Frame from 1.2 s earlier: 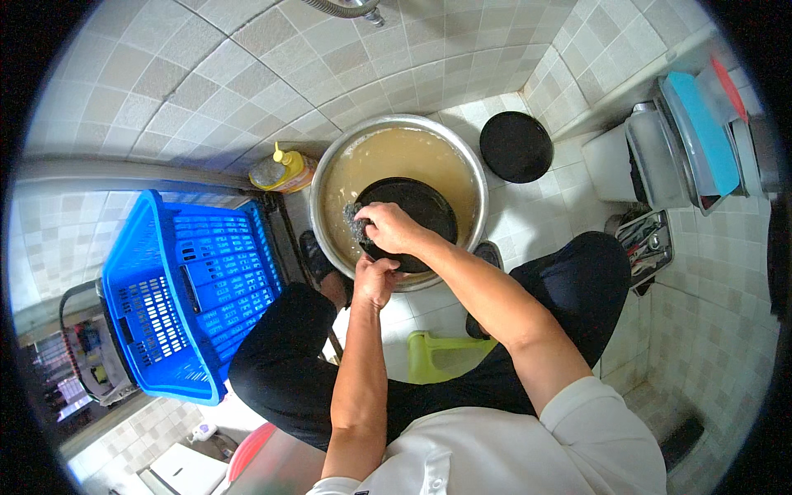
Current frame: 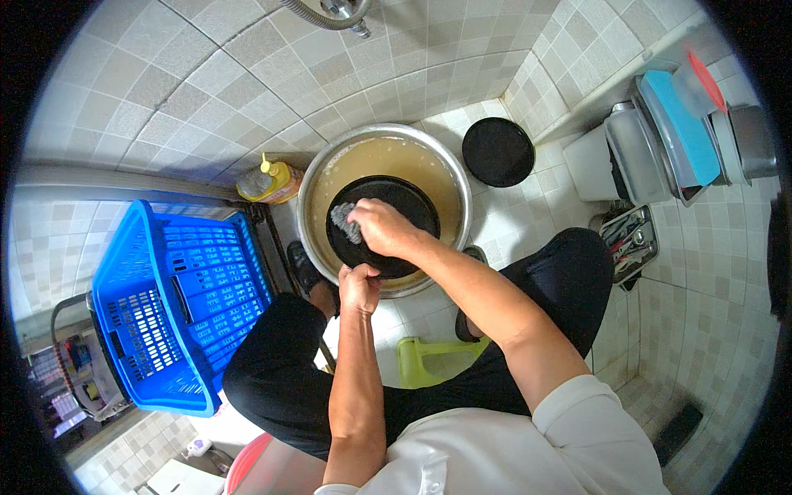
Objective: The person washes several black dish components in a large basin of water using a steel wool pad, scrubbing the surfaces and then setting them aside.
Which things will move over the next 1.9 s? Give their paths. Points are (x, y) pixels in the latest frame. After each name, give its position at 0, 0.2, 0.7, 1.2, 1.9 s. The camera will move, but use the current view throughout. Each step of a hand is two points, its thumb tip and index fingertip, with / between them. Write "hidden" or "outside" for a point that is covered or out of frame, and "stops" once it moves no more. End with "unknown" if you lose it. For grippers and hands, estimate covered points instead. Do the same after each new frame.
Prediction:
round black pan: (384, 226) (360, 225) (391, 229) (398, 234) (369, 222)
steel wool pad: (346, 222) (383, 229) (402, 190) (370, 195) (406, 216)
left hand: (375, 267)/(367, 256) (364, 263)/(354, 251) (381, 267)/(375, 252) (394, 267)/(389, 248) (360, 253)/(357, 239)
right hand: (373, 219)/(364, 215) (393, 239)/(390, 231) (410, 201)/(404, 198) (381, 200)/(374, 192) (416, 224)/(414, 221)

